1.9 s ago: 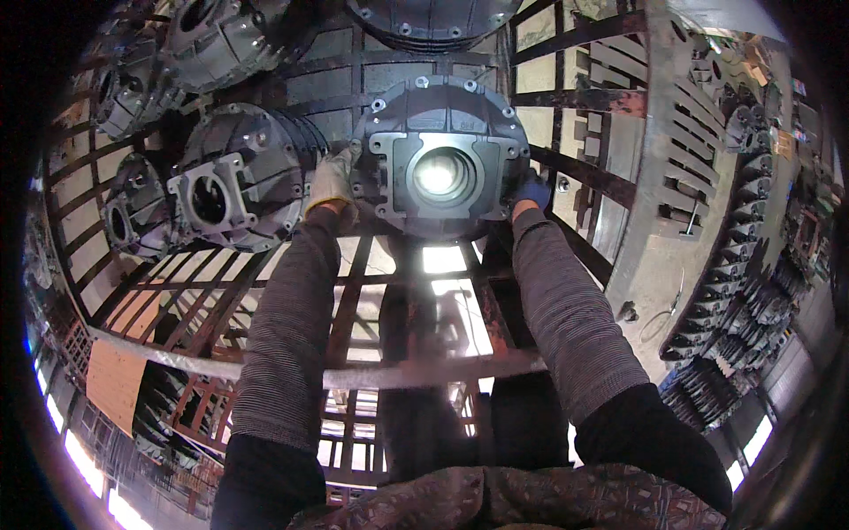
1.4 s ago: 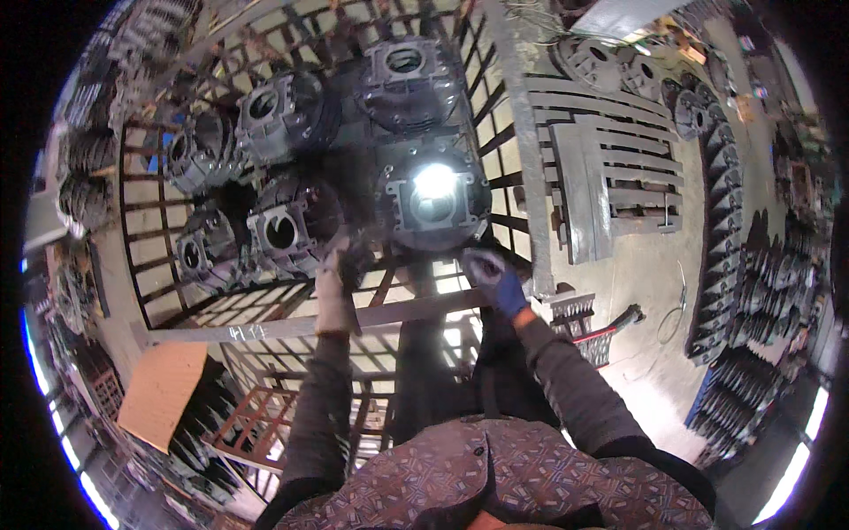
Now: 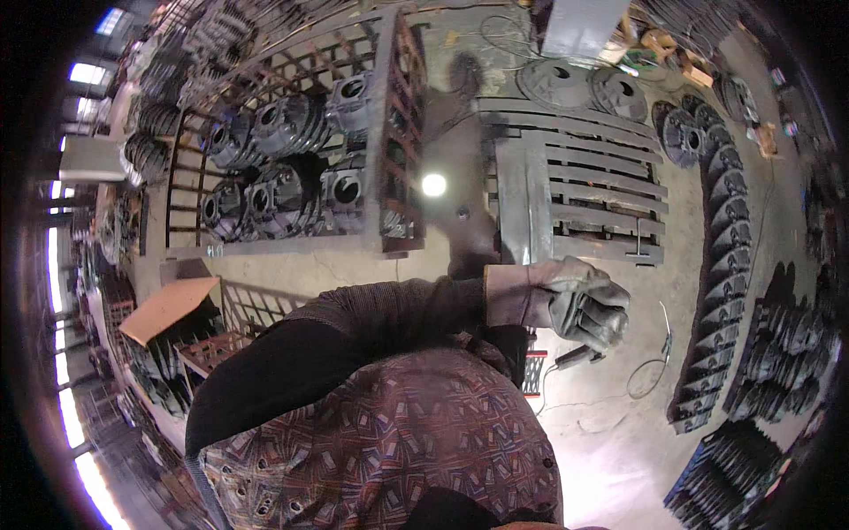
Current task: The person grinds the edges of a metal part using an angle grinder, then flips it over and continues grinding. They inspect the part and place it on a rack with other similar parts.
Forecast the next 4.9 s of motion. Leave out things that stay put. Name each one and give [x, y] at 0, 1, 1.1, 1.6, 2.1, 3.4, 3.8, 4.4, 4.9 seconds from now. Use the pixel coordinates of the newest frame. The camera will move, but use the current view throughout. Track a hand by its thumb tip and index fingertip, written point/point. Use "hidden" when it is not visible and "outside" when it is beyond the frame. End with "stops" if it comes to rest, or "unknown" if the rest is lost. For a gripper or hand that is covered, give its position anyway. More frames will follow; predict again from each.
long-nozzle air blow gun with hose: [666, 344] [666, 344] [666, 344] [666, 344] [664, 338] [715, 503] outside [679, 482] [697, 465]
left hand: [567, 295]/[598, 279] [650, 280]/[647, 277] [630, 275]/[625, 273] [699, 303]/[688, 300] [667, 304]/[657, 303] [697, 493]/[696, 489] [716, 407]/[716, 398] [700, 453]/[695, 444] [689, 468]/[684, 461]
right hand: [531, 420]/[524, 414] [576, 433]/[571, 428] [574, 434]/[570, 425] [624, 405]/[620, 408] [659, 349]/[658, 348] [707, 506]/[707, 510] outside [672, 485]/[669, 485] [689, 468]/[687, 467]

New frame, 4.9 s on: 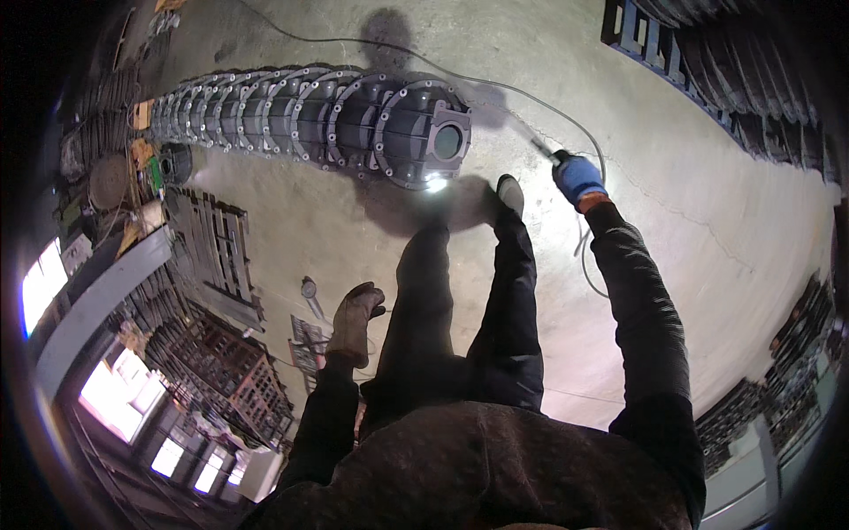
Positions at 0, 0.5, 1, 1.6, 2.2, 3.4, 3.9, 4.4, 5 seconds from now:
long-nozzle air blow gun with hose: [545, 151] [535, 143] [566, 166] [506, 205] [539, 177] [566, 260] [588, 298] outside hidden
dark gray cast metal bell housing: [423, 132] [423, 132] [423, 132] [423, 132] [423, 132] [426, 126] [421, 164] [338, 279] [244, 319]
left hand: [376, 296]/[375, 286] [409, 320]/[411, 309] [405, 312]/[404, 304] [407, 309]/[408, 303] [432, 223]/[431, 220] [441, 168]/[441, 162] [451, 185]/[445, 179] [342, 298]/[340, 295] [243, 329]/[246, 322]
right hand: [554, 171]/[553, 171] [545, 158]/[546, 159] [576, 172]/[579, 174] [524, 201]/[525, 200] [547, 192]/[548, 195] [570, 277]/[570, 270] [594, 318]/[596, 310] [727, 73]/[721, 57] [220, 7]/outside

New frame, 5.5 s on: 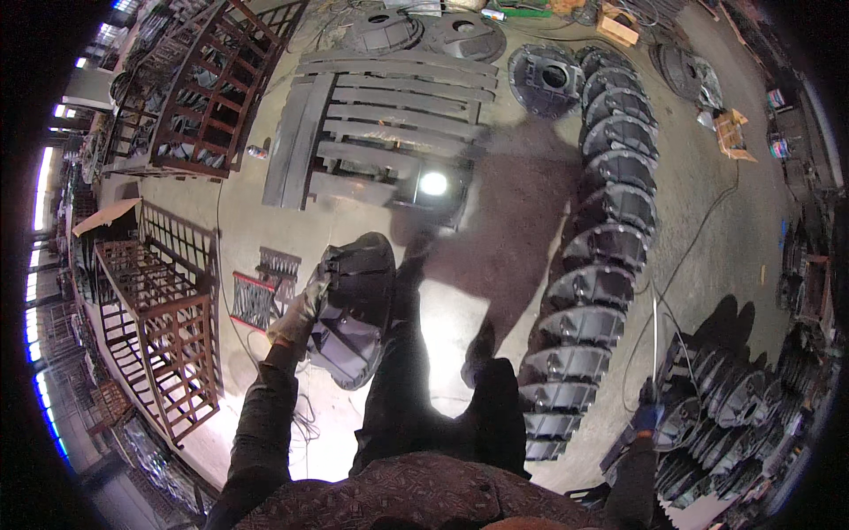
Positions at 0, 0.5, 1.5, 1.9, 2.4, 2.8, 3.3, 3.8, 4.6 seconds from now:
long-nozzle air blow gun with hose: [651, 387] [585, 429] [492, 440] [514, 525] outside [494, 521] [516, 503] [503, 497] [475, 493]
dark gray cast metal bell housing: [352, 309] [371, 142] [389, 128] stops
left hand: [316, 310]/[318, 289] [370, 145]/[381, 135] [371, 203]/[377, 200] [452, 394]/[452, 395] [495, 454]/[484, 449] [506, 457]/[499, 452] [491, 484]/[485, 479] [491, 498]/[484, 490] [484, 474]/[477, 463]
right hand: [651, 391]/[654, 380] [572, 424]/[575, 418] [493, 437]/[506, 431] outside outside outside/[492, 529] [512, 511]/[509, 508] [496, 504]/[492, 501] [469, 501]/[465, 497]

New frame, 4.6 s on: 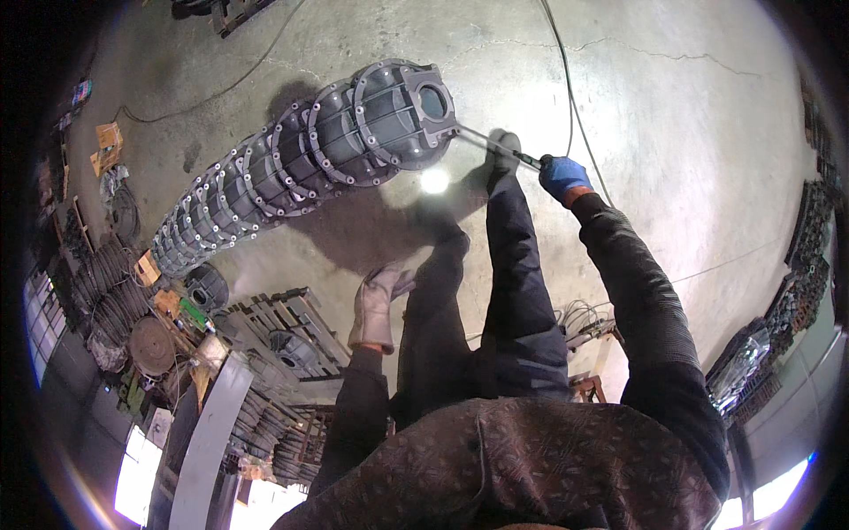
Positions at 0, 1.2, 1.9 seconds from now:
long-nozzle air blow gun with hose: [528, 160] [530, 122] [580, 225]
left hand: [395, 264]/[399, 262] [432, 162]/[434, 152] [449, 146]/[433, 138]
right hand: [544, 168]/[545, 170] [540, 133]/[543, 139] [575, 231]/[575, 225]

